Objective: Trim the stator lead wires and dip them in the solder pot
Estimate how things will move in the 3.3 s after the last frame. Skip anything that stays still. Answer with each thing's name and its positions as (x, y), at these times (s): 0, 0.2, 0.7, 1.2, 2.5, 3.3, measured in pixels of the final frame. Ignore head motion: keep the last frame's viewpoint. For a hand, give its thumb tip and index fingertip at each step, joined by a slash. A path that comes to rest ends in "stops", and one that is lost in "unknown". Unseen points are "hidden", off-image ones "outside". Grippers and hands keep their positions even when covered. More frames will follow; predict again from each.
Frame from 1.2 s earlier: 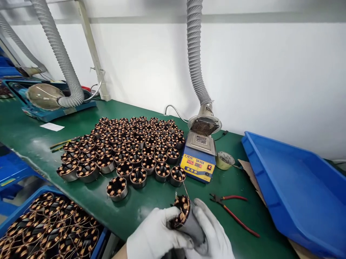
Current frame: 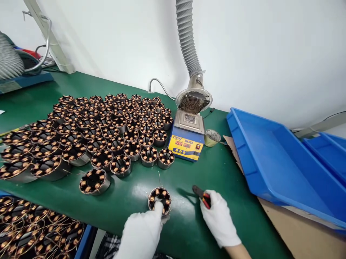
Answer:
copper-wound stator: (159, 202) (161, 203) (161, 203) (159, 204) (158, 205) (161, 219)
red-handled cutting pliers: (203, 196) (190, 210) (196, 204) (200, 206) (196, 205) (192, 199)
left hand: (156, 213)/(158, 205) (157, 215)/(158, 208) (155, 215)/(157, 208) (157, 214)/(156, 206) (157, 215)/(155, 213) (156, 236)/(154, 225)
right hand: (203, 197)/(202, 195) (195, 213)/(189, 208) (199, 204)/(194, 205) (193, 209)/(193, 219) (189, 207)/(193, 221) (187, 201)/(184, 205)

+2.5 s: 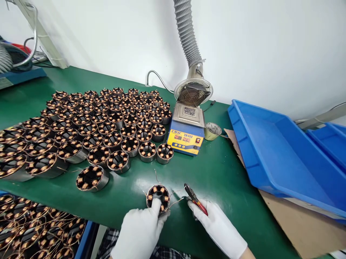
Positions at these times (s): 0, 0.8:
copper-wound stator: (158, 199) (161, 213)
left hand: (157, 209)/(155, 208) (156, 230)/(154, 220)
right hand: (189, 201)/(193, 215) (187, 195)/(184, 199)

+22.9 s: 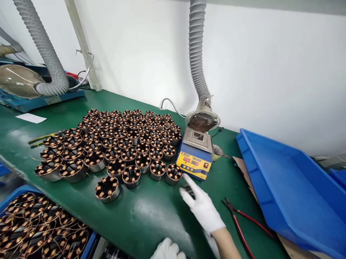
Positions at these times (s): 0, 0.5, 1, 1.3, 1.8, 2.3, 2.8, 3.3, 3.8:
red-handled cutting pliers: (239, 218) (239, 218) (239, 218) (239, 218) (239, 218) (239, 218) (239, 218) (218, 237) (199, 258)
copper-wound stator: (174, 173) (176, 207) (176, 208) (177, 215) (174, 231) (173, 231) (173, 239) outside outside
right hand: (184, 188)/(184, 176) (181, 221)/(185, 202) (203, 223)/(196, 215) (190, 223)/(184, 216) (184, 225)/(185, 236) (223, 212)/(231, 237) (221, 218)/(225, 213) (216, 238)/(210, 228) outside/(189, 240)

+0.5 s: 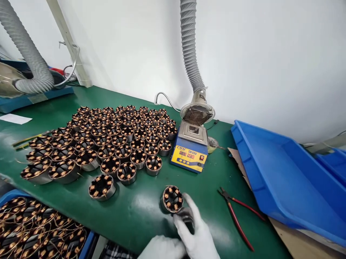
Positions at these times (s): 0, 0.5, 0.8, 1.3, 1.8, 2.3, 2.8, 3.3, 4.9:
red-handled cutting pliers: (235, 209) (235, 209) (235, 209) (235, 209) (235, 209) (235, 209) (214, 225) (194, 248) (229, 216)
copper-wound stator: (172, 200) (172, 201) (173, 208) (171, 223) (170, 224) (170, 231) (166, 255) outside (176, 241)
right hand: (178, 213)/(181, 195) (199, 213)/(193, 206) (186, 215)/(180, 208) (181, 217)/(182, 226) (218, 202)/(226, 224) (216, 207)/(220, 202) (211, 226)/(206, 217) (196, 254)/(186, 231) (186, 237)/(167, 224)

